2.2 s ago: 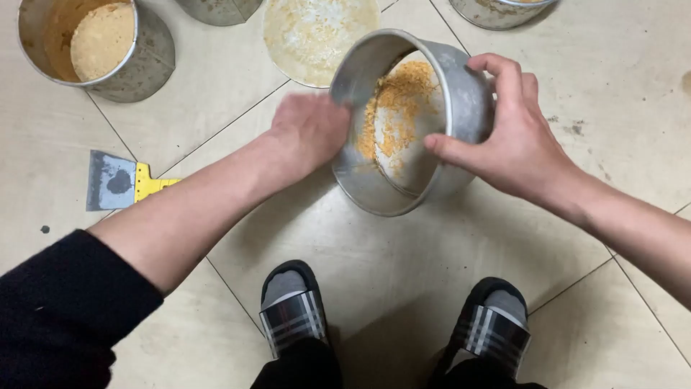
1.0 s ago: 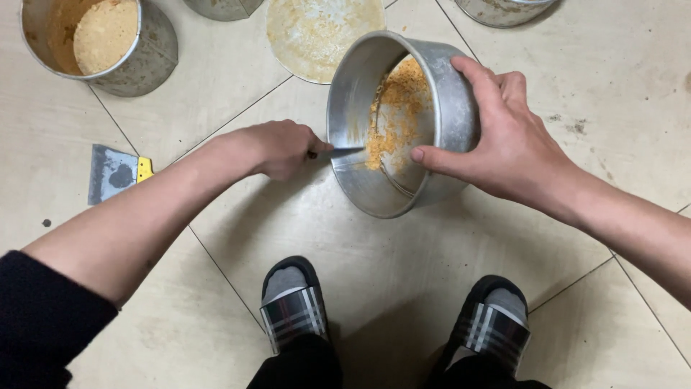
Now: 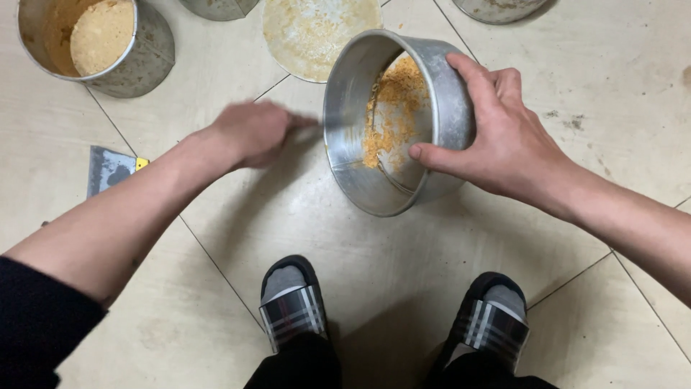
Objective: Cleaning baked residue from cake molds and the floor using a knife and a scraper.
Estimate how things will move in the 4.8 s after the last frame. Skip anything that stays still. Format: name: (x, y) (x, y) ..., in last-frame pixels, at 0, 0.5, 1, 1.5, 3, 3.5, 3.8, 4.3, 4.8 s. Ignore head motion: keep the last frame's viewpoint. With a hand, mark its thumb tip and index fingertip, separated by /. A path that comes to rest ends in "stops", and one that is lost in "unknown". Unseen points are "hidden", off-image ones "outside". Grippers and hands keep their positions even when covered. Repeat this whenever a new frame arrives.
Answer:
bottomless metal cake mold ring: (398, 122) (397, 124) (398, 124) (396, 123) (398, 124) (398, 122) (401, 124) (420, 104) (437, 88)
wooden-handled knife: (316, 122) (317, 115) (314, 106) (307, 151) (319, 136) (325, 147) (327, 145) (308, 122) (303, 115)
left hand: (285, 129)/(319, 126) (277, 120)/(321, 113) (267, 114)/(311, 103) (266, 149)/(309, 153) (298, 141)/(308, 150) (290, 146)/(323, 161) (303, 146)/(327, 153) (274, 134)/(268, 141) (267, 126)/(269, 134)
right hand: (413, 155)/(451, 54) (413, 155)/(450, 54) (416, 156)/(450, 57) (415, 154)/(449, 57) (416, 156)/(451, 58) (418, 151)/(451, 57) (420, 157)/(454, 57) (450, 162)/(390, 187) (474, 157)/(410, 178)

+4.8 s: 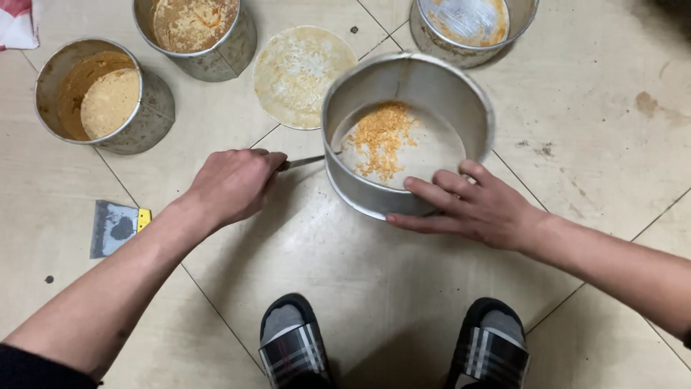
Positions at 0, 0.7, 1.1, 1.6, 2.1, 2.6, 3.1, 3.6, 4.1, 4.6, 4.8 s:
bottomless metal cake mold ring: (407, 135) (459, 111) (455, 129) (458, 125) (560, 113) (599, 122) (582, 124) (589, 123) stops
wooden-handled knife: (292, 164) (294, 162) (297, 163) (296, 162) (289, 160) (284, 160) (277, 164) (265, 184) (250, 184) stops
round cake mold base plate: (304, 77) (304, 77) (304, 77) (304, 77) (304, 77) (304, 77) (304, 77) (304, 77) (297, 83) (314, 93) (353, 85)
left hand: (260, 176)/(261, 183) (258, 180)/(263, 180) (268, 177)/(276, 175) (270, 176)/(278, 172) (255, 176)/(273, 166) (263, 172)/(265, 165) (248, 183)/(260, 164) (232, 213)/(257, 183) (248, 111)/(233, 97) (250, 103)/(243, 93) (255, 145)/(253, 135)
right hand: (449, 192)/(391, 217) (475, 169)/(422, 170) (458, 183)/(421, 184) (457, 187)/(434, 178) (637, 140)/(650, 121) (666, 169)/(640, 163) (643, 169)/(664, 169) (463, 118)/(476, 74) (343, 63)/(360, 45) (330, 64)/(337, 80) (370, 63)/(380, 77)

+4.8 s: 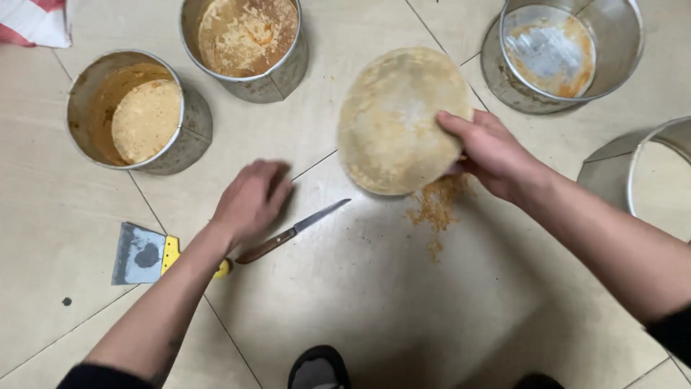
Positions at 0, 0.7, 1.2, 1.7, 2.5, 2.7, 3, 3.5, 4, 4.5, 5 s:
wooden-handled knife: (294, 230) (363, 251) (442, 286) (441, 287) (441, 292) (452, 310) (453, 304) (459, 298) (439, 281) (459, 313) (448, 296)
round cake mold base plate: (405, 121) (508, 227) (548, 224) (544, 221) (552, 214) (551, 213) (546, 214) (534, 223) (528, 225) (525, 222) (510, 228)
left hand: (291, 183)/(288, 167) (352, 267)/(350, 226) (408, 311)/(423, 278) (408, 310)/(424, 279) (408, 309)/(424, 281) (418, 320)/(439, 293) (418, 318)/(440, 289) (423, 316)/(446, 289) (403, 298)/(422, 268) (419, 324)/(442, 302) (412, 311)/(436, 289)
right hand: (437, 110)/(441, 119) (546, 254)/(510, 229) (567, 261)/(531, 229) (564, 259)/(531, 227) (571, 258)/(539, 226) (570, 259)/(540, 228) (567, 259)/(536, 228) (567, 259)/(523, 227) (565, 259)/(512, 227) (569, 257)/(516, 229) (557, 257)/(508, 233)

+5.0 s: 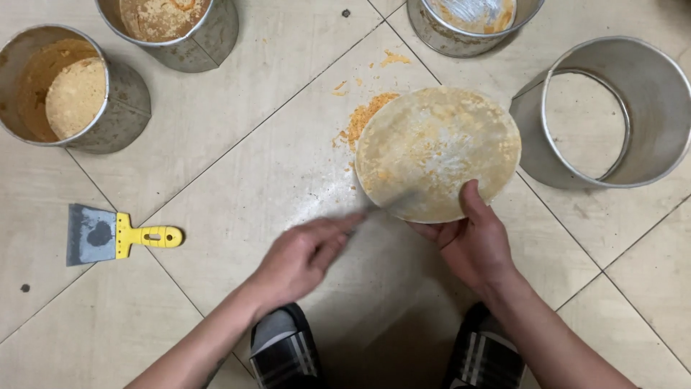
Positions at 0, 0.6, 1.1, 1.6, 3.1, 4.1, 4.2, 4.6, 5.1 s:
wooden-handled knife: (373, 212) (378, 219) (348, 198) (363, 212) (349, 211) (355, 224) (334, 201) (358, 210) (365, 206)
round cake mold base plate: (437, 155) (434, 157) (430, 160) (432, 160) (439, 157) (433, 169) (435, 167) (435, 164) (433, 161)
left hand: (348, 236)/(372, 216) (351, 240)/(375, 222) (325, 222)/(342, 202) (337, 229)/(359, 213) (320, 232)/(343, 217) (327, 242)/(351, 222) (307, 220)/(327, 203) (338, 236)/(364, 216) (336, 228)/(359, 206)
right hand: (478, 174)/(440, 163) (482, 172)/(440, 167) (481, 178)/(440, 175) (479, 178)/(441, 174) (487, 177)/(448, 174) (488, 181)/(455, 181) (486, 179)/(453, 179) (486, 178)/(443, 176) (482, 180)/(432, 175)

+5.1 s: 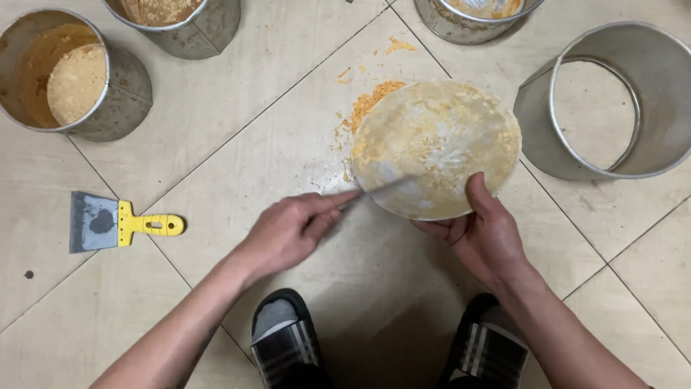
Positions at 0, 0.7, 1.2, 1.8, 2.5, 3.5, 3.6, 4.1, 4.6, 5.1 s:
wooden-handled knife: (366, 194) (365, 190) (395, 220) (388, 211) (400, 220) (398, 212) (411, 218) (382, 190) (399, 209) (390, 205)
round cake mold base plate: (436, 150) (437, 152) (432, 156) (427, 159) (423, 162) (416, 165) stops
left hand: (337, 217)/(360, 195) (336, 211)/(359, 189) (367, 240)/(393, 226) (366, 233)/(388, 216) (375, 242)/(395, 225) (378, 230)/(404, 209) (384, 241)/(411, 219) (363, 221)/(385, 201) (380, 229)/(402, 208) (369, 235)/(388, 229)
right hand: (485, 170)/(435, 165) (480, 175)/(435, 168) (473, 179)/(430, 172) (469, 183)/(432, 174) (466, 186)/(432, 179) (456, 194)/(425, 186) stops

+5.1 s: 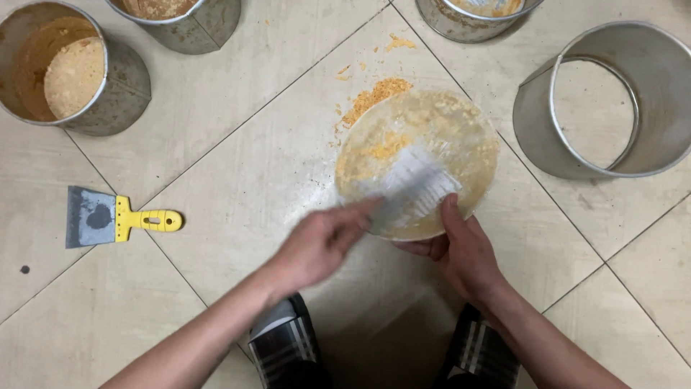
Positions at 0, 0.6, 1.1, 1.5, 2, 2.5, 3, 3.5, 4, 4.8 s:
wooden-handled knife: (389, 202) (378, 215) (370, 202) (390, 224) (395, 230) (385, 221) (348, 178) (366, 201) (378, 197) (362, 198)
round cake mold base plate: (417, 164) (426, 163) (436, 157) (436, 155) (438, 153) (443, 152) (430, 163) (423, 159) (465, 147) (471, 140)
left hand: (368, 233)/(387, 227) (359, 235)/(382, 219) (344, 223)/(367, 208) (367, 242)/(391, 225) (366, 247)/(391, 229) (361, 239)/(387, 223) (328, 199)/(345, 175) (388, 212)/(374, 239) (357, 216)/(370, 198) (340, 216)/(357, 200)
right hand: (453, 191)/(420, 185) (470, 190)/(441, 182) (477, 185)/(443, 172) (477, 182)/(443, 170) (482, 179)/(446, 170) (491, 180)/(451, 169) (491, 170)/(443, 180) (433, 193)/(422, 175) (488, 173)/(456, 158) (495, 170)/(459, 161)

